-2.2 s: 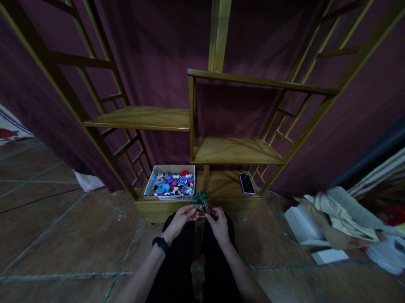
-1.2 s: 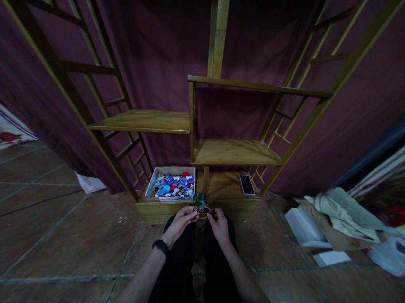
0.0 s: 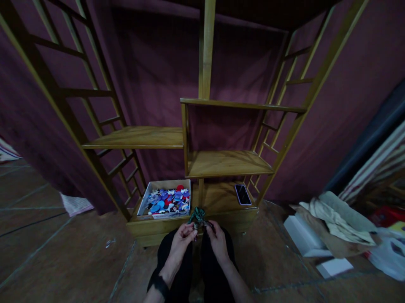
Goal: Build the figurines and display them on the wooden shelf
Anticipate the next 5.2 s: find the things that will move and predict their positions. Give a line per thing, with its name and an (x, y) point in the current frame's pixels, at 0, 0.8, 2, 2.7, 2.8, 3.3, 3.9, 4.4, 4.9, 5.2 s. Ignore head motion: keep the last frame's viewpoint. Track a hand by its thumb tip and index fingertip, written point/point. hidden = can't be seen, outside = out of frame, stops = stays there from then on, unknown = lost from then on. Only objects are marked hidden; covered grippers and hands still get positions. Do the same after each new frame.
green and brown figurine: (199, 219) (211, 216) (235, 177) (238, 153) (239, 153) (240, 160) (228, 170) (218, 181) (225, 187) (216, 191)
left hand: (197, 232)/(195, 226) (203, 221)/(205, 215) (236, 189)/(231, 180) (238, 166)/(231, 156) (240, 165)/(232, 155) (239, 175)/(231, 166) (224, 184)/(222, 180) (214, 192)/(213, 189) (222, 200)/(219, 197) (213, 204)/(210, 201)
right hand: (210, 228)/(208, 223) (213, 226)/(210, 226) (251, 193)/(251, 182) (255, 171)/(255, 162) (256, 172)/(255, 162) (252, 180)/(253, 174) (244, 191)/(243, 181) (234, 201)/(233, 191) (244, 209)/(241, 198) (235, 213)/(233, 202)

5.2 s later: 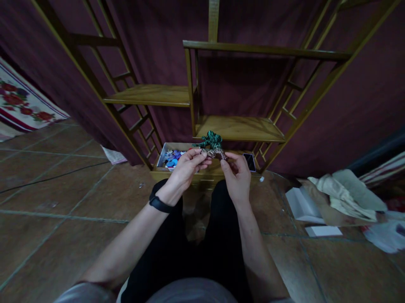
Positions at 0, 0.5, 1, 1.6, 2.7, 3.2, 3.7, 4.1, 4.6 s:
green and brown figurine: (213, 144) (206, 145) (184, 147) (201, 140) (237, 134) (243, 146) (241, 148) (238, 144) (225, 132)
left hand: (209, 155)/(208, 154) (203, 155)/(202, 153) (180, 156)/(180, 155) (196, 153)/(193, 147) (227, 143)/(225, 142) (225, 151)/(232, 146) (222, 155)/(230, 149) (224, 149)/(226, 147) (223, 143)/(225, 144)
right hand: (226, 163)/(226, 155) (221, 164)/(221, 155) (199, 163)/(201, 156) (213, 157)/(216, 150) (234, 142)/(237, 140) (238, 151)/(245, 145) unknown

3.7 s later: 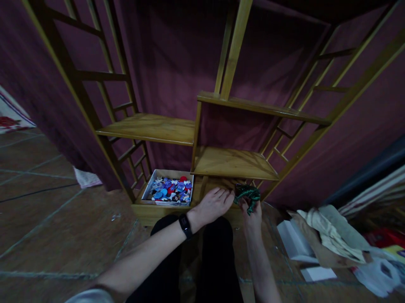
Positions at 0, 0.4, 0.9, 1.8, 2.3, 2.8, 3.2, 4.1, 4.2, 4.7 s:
green and brown figurine: (247, 196) (243, 189) (229, 176) (235, 174) (251, 170) (270, 167) (257, 179) (219, 212) (216, 212) (212, 206)
left hand: (227, 202)/(235, 195) (229, 195)/(230, 192) (229, 189)/(229, 188) (231, 187)/(229, 186) (244, 183)/(239, 178) (264, 180)/(254, 173) (248, 191)/(246, 190) (206, 219)/(211, 215) (204, 220)/(208, 216) (204, 213)/(205, 212)

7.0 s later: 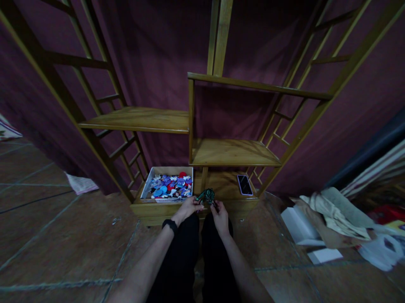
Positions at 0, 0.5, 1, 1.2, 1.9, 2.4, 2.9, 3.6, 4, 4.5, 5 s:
green and brown figurine: (206, 197) (208, 199) (209, 198) (209, 199) (209, 200) (209, 201) (214, 202) (217, 208) (217, 208) (214, 202) (212, 201)

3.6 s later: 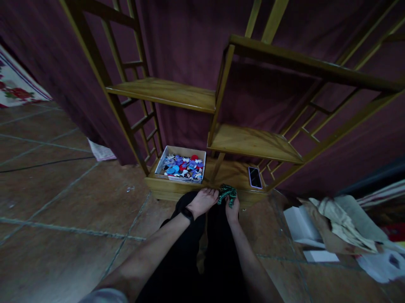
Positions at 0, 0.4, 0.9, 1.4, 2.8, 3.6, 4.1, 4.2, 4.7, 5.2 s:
green and brown figurine: (227, 194) (227, 193) (225, 188) (223, 186) (222, 191) (219, 189) (220, 190) (219, 189) (216, 186) (219, 189)
right hand: (228, 197)/(228, 192) (229, 197)/(227, 194) (226, 194)/(227, 189) (228, 196)/(230, 192) (227, 197)/(228, 191) (219, 194)/(219, 191) (222, 194)/(220, 192) stops

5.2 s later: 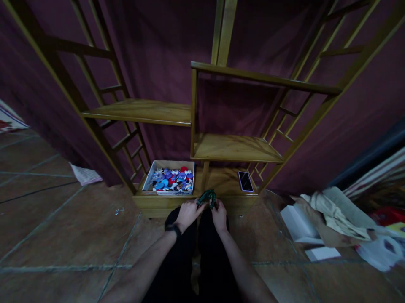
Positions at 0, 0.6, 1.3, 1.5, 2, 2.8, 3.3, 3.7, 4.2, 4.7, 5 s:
green and brown figurine: (208, 198) (213, 205) (213, 207) (213, 207) (212, 204) (202, 194) (191, 197) (191, 196) (193, 194) stops
left hand: (205, 205)/(201, 203) (204, 210)/(202, 207) (202, 213)/(205, 210) (202, 214)/(205, 211) (206, 212)/(203, 209) (198, 198)/(201, 200) (190, 204)/(192, 209) (193, 208)/(195, 206) (195, 204)/(199, 204) (196, 202)/(201, 203) (197, 202)/(201, 204)
right hand: (213, 204)/(212, 200) (213, 206)/(213, 202) (212, 209)/(215, 201) (213, 210)/(215, 201) (213, 208)/(214, 202) (207, 213)/(208, 204) (204, 215)/(202, 204) (197, 212)/(197, 199) (195, 216)/(195, 200) (197, 217)/(199, 202) (205, 211)/(204, 201)

